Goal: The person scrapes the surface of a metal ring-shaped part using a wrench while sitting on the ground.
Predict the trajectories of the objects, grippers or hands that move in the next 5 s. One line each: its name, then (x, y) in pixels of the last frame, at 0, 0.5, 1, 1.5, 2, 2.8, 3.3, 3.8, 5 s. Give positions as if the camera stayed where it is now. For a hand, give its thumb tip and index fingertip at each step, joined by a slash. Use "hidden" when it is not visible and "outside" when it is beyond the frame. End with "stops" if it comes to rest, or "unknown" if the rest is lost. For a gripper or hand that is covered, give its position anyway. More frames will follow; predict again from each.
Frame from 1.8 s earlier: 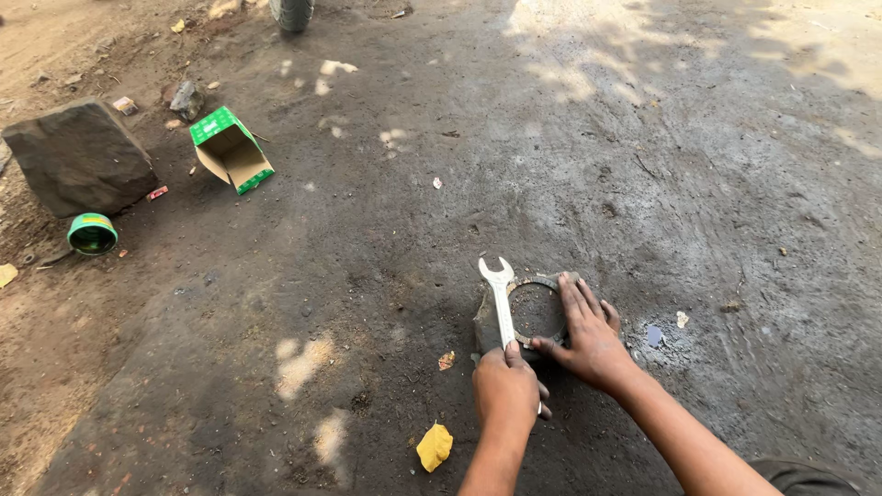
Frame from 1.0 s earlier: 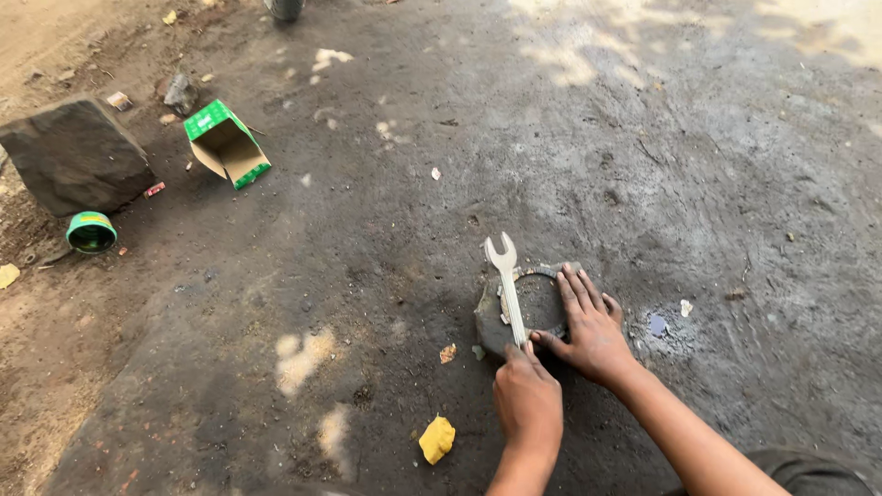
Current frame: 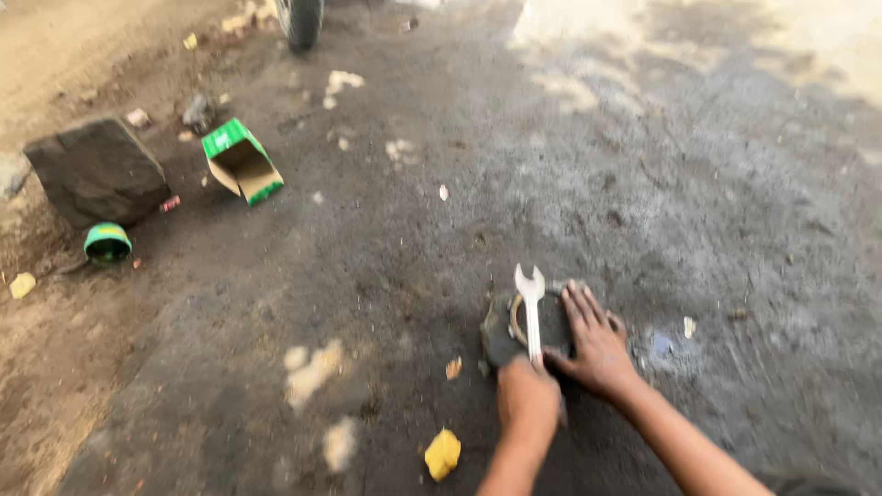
silver open-ended wrench: (533, 342) (510, 325) (530, 331) (527, 335) (532, 336) (508, 325) (530, 337) (533, 310) (533, 333)
left hand: (536, 351)/(545, 367) (523, 351)/(530, 365) (535, 352)/(537, 360) (534, 347)/(536, 355) (538, 355)/(541, 359) (509, 329)/(527, 348) (532, 343)/(536, 358) (541, 343)/(543, 360) (532, 347)/(529, 362)

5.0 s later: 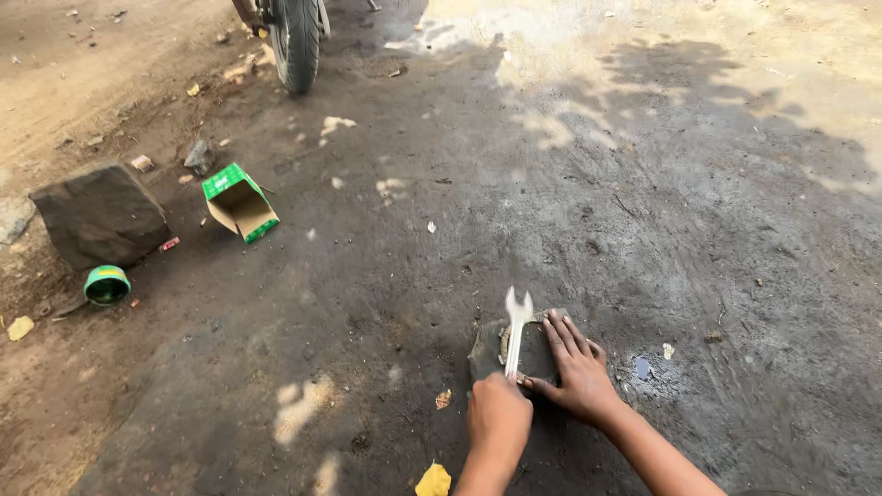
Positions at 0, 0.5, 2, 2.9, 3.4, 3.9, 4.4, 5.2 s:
silver open-ended wrench: (513, 358) (516, 356) (621, 294) (608, 338) (589, 329) (569, 349) (586, 339) (589, 308)
tabbed metal clutch ring: (533, 353) (529, 346) (529, 402) (505, 418) (505, 366) (508, 355) (504, 351) (505, 344)
left hand: (512, 372)/(510, 386) (517, 370)/(515, 385) (554, 429)/(528, 382) (475, 415)/(461, 409) (469, 352)/(457, 349) (543, 388)/(475, 322) (535, 384)/(478, 312) (532, 379)/(478, 308)
right hand: (528, 378)/(548, 312) (525, 375)/(542, 315) (615, 309)/(590, 301) (601, 360)/(592, 360) (586, 346)/(577, 354) (582, 370)/(590, 389) (608, 350)/(601, 352) (593, 327)/(606, 345)

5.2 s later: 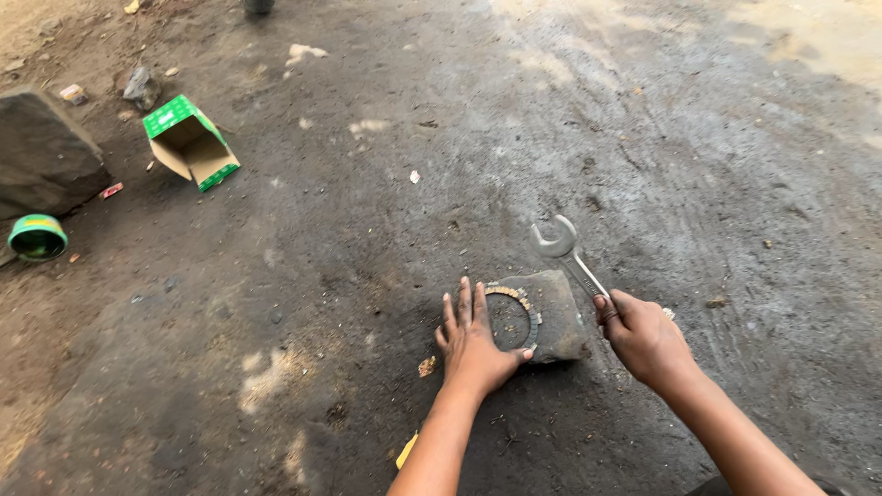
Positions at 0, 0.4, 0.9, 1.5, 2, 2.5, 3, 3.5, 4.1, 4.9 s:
silver open-ended wrench: (594, 282) (577, 307) (578, 297) (561, 323) (566, 311) (566, 293) (577, 297) (566, 308) (561, 309) (585, 293)
left hand: (531, 357)/(474, 281) (528, 355)/(471, 279) (529, 356)/(469, 280) (526, 357)/(463, 285) (525, 353)/(463, 284) (521, 346)/(461, 275) (522, 356)/(459, 287) stops
right hand: (598, 303)/(609, 322) (580, 318)/(590, 333) (580, 325)/(591, 338) (569, 328)/(582, 341) (572, 325)/(583, 336) (569, 320)/(582, 328) (578, 322)/(589, 338) (575, 319)/(589, 329) (570, 336)/(580, 337) (587, 310)/(594, 322)

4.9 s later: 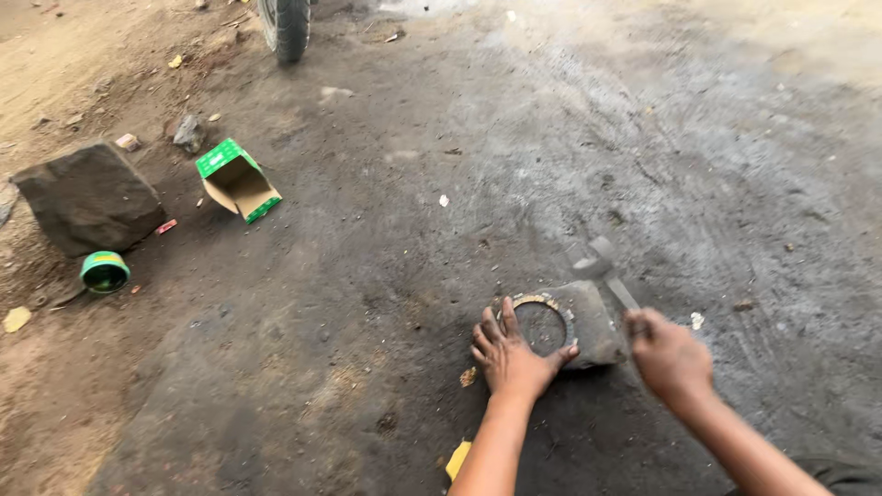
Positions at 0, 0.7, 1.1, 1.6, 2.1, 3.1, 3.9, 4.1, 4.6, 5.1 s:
silver open-ended wrench: (626, 302) (652, 316) (650, 347) (623, 341) (587, 343) (605, 299) (643, 310) (649, 311) (599, 329) (579, 336)
tabbed metal clutch ring: (537, 328) (543, 334) (542, 327) (561, 338) (559, 332) stops
left hand: (574, 352)/(499, 299) (568, 367)/(503, 304) (569, 366)/(515, 296) (576, 379)/(523, 297) (586, 365)/(519, 295) (582, 370)/(510, 296) (591, 353)/(510, 299) (570, 357)/(525, 300) (566, 351)/(508, 295) (571, 356)/(511, 297)
right hand: (629, 318)/(636, 330) (647, 338)/(635, 332) (641, 357)/(631, 354) (618, 356)/(615, 307) (598, 354)/(585, 310) (607, 321)/(601, 280) (645, 315)/(640, 299) (652, 331)/(648, 304) (599, 350)/(603, 364) (584, 345)/(589, 363)

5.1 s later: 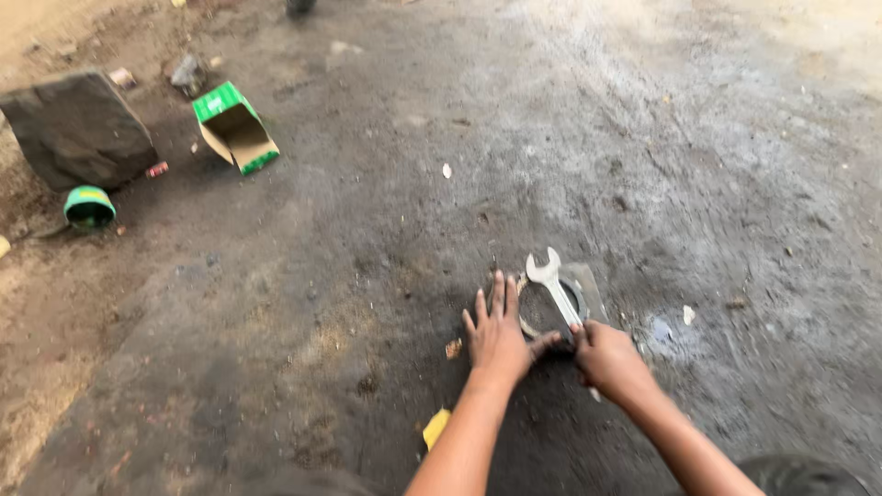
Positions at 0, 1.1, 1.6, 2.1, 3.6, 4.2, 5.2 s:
silver open-ended wrench: (571, 320) (599, 311) (590, 322) (583, 321) (578, 308) (633, 281) (610, 275)
left hand: (561, 339)/(506, 276) (564, 340)/(512, 280) (567, 343)/(522, 276) (549, 329)/(498, 268) (560, 332)/(518, 273) (607, 364)/(582, 296) (590, 372)/(603, 313)
right hand: (575, 328)/(578, 347) (598, 319)/(601, 344) (594, 331)/(598, 349) (589, 328)/(595, 340) (582, 320)/(592, 333) (632, 292)/(628, 313) (636, 287)/(634, 281)

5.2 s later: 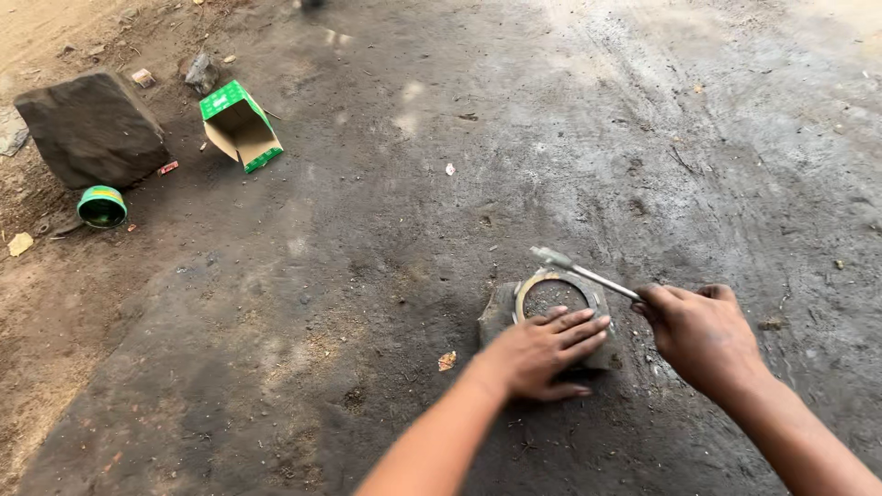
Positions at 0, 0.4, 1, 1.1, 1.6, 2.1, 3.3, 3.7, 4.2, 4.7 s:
silver open-ended wrench: (616, 288) (647, 280) (648, 323) (634, 327) (608, 308) (611, 296) (593, 314) (582, 326) (585, 316) (583, 313)
tabbed metal clutch ring: (555, 304) (548, 311) (522, 313) (520, 312) (520, 312) (522, 313) (517, 316) (514, 327) (516, 318) (516, 316)
left hand: (588, 394)/(606, 329) (587, 334)/(511, 275) (539, 358)/(496, 273) (536, 352)/(491, 270) (534, 352)/(492, 271) (536, 353)/(494, 272) (530, 357)/(490, 277) (528, 366)/(487, 285) (531, 356)/(490, 277) (532, 355)/(490, 276)
right hand: (644, 304)/(643, 296) (663, 299)/(672, 301) (659, 353)/(667, 370) (644, 346)/(655, 364) (610, 330)/(624, 352) (621, 312)/(631, 320) (603, 346)/(604, 341) (606, 339)/(610, 340) (604, 341)/(615, 345) (600, 333)/(614, 343)

